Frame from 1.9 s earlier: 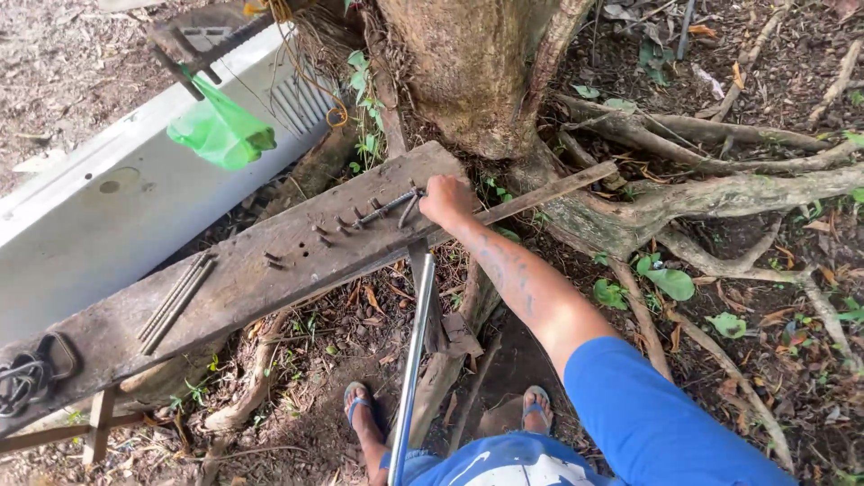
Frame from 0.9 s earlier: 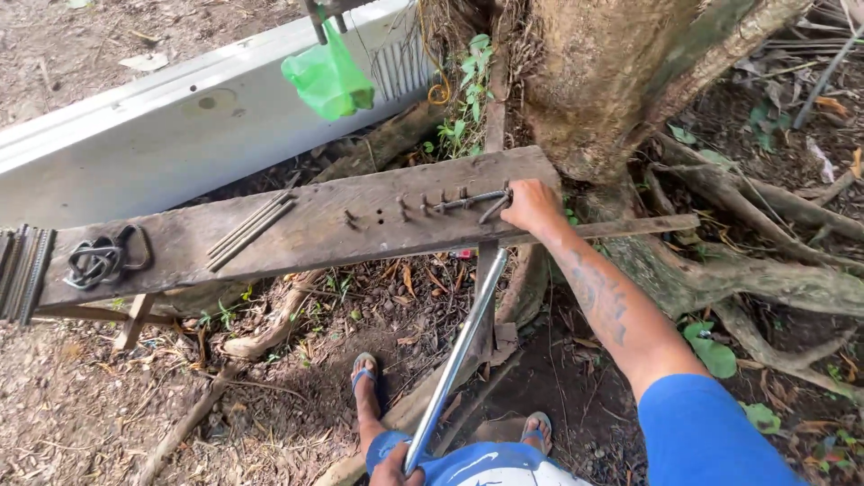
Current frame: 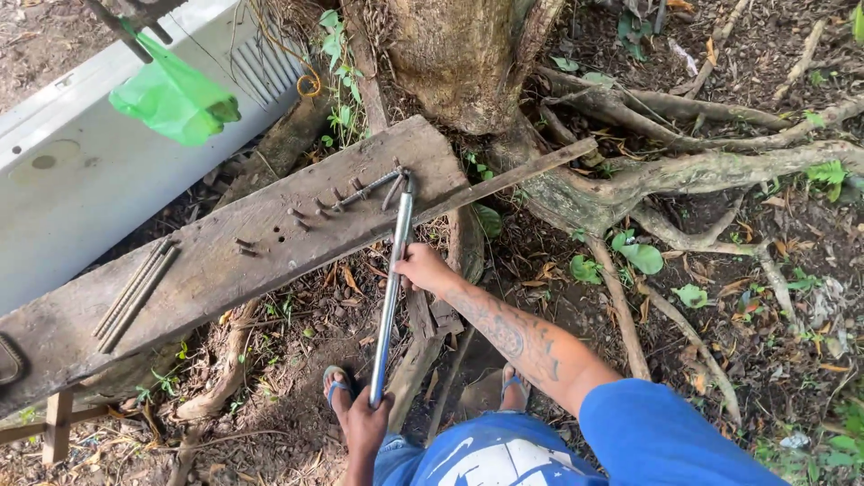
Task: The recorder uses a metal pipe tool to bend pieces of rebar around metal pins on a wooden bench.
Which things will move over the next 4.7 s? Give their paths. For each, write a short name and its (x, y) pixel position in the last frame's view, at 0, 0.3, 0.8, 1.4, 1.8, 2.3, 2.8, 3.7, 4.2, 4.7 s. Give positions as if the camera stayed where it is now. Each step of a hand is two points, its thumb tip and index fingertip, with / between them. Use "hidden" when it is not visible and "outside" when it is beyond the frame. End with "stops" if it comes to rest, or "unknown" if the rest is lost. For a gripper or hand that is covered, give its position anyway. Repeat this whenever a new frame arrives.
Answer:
shiny metal pipe: (391, 300) (386, 315) (375, 280) (384, 260) (396, 265) (414, 262) (426, 256) (440, 256) (410, 317) (411, 314)
hooked piece of rebar: (375, 185) (375, 185) (375, 185) (411, 165) (405, 150) (423, 145) (438, 139) (459, 119) (428, 105) (429, 113)
left hand: (390, 395)/(381, 406) (382, 423)/(369, 421) (356, 385)/(343, 385) (330, 351)/(324, 340) (362, 361)/(353, 360) (384, 362)/(374, 363) (398, 356)/(385, 355) (406, 369)/(395, 361) (396, 421)/(388, 414) (395, 417)/(389, 411)
right hand: (397, 270)/(396, 267) (397, 267)/(397, 265) (387, 242)/(385, 243) (391, 218)/(390, 222) (441, 186)/(440, 190) (450, 140)/(457, 143) (461, 128)/(469, 137) (474, 105)/(481, 115) (414, 94)/(424, 99) (420, 100)/(416, 95)

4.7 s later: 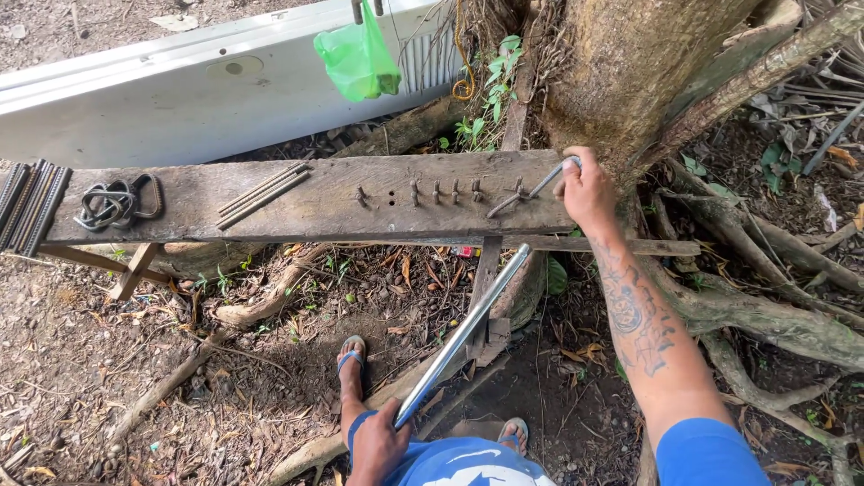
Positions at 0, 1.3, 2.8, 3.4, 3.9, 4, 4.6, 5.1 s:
hooked piece of rebar: (553, 173) (533, 172) (526, 164) (540, 160) (515, 175) stops
right hand: (567, 161)/(563, 155) (532, 172)/(528, 163) (528, 167)/(531, 160) (538, 171)/(536, 166) (540, 180)/(536, 176) stops

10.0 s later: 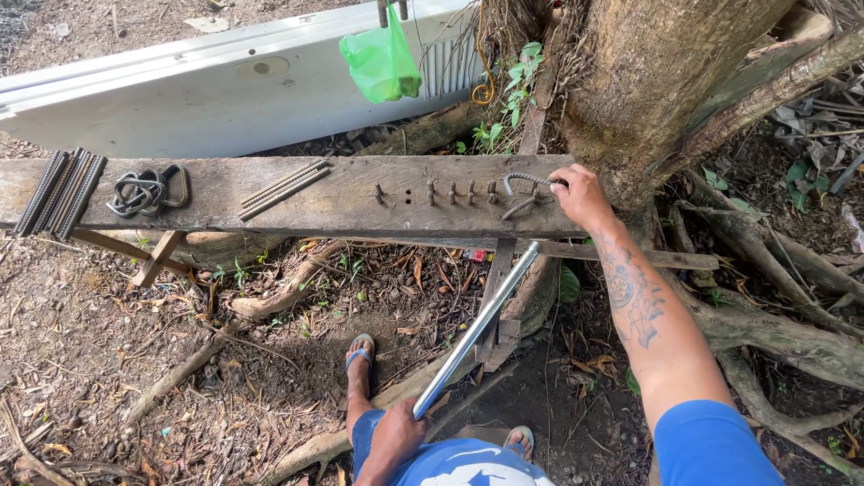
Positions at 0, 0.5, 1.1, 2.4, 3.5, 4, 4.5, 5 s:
hooked piece of rebar: (527, 177) (527, 176) (533, 173) (531, 178) (530, 181) (533, 185) (530, 180) (514, 191)
right hand: (551, 188)/(550, 183) (551, 186)/(551, 182) (558, 184)/(557, 179) (555, 184)/(553, 179) (557, 188)/(554, 182) (560, 191)/(558, 184) (555, 192)/(551, 180) (537, 197)/(529, 190)

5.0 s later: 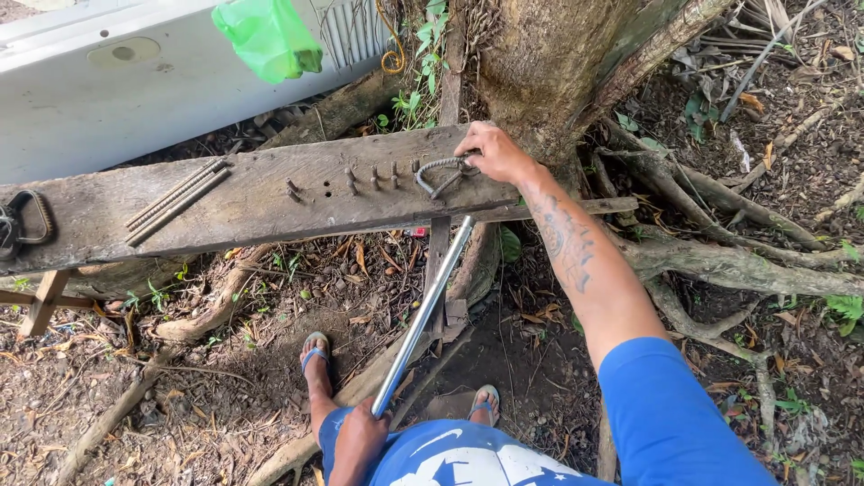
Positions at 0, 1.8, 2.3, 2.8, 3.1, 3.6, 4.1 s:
shiny metal pipe: (424, 315) (415, 342) (495, 278) (565, 222) (603, 192) (604, 228) (602, 191)
left hand: (387, 413)/(381, 399) (379, 430)/(376, 417) (385, 350)/(389, 333) (475, 277)/(467, 262) (393, 224)/(387, 209) (420, 177)/(423, 170) (430, 178)/(427, 172)

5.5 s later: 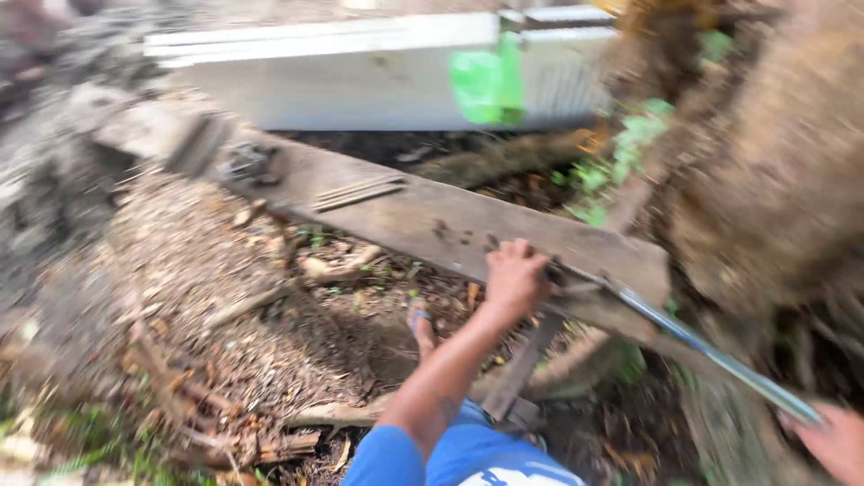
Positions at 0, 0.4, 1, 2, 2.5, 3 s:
shiny metal pipe: (715, 354) (723, 346) (736, 333) (747, 358) (762, 351) (773, 345)

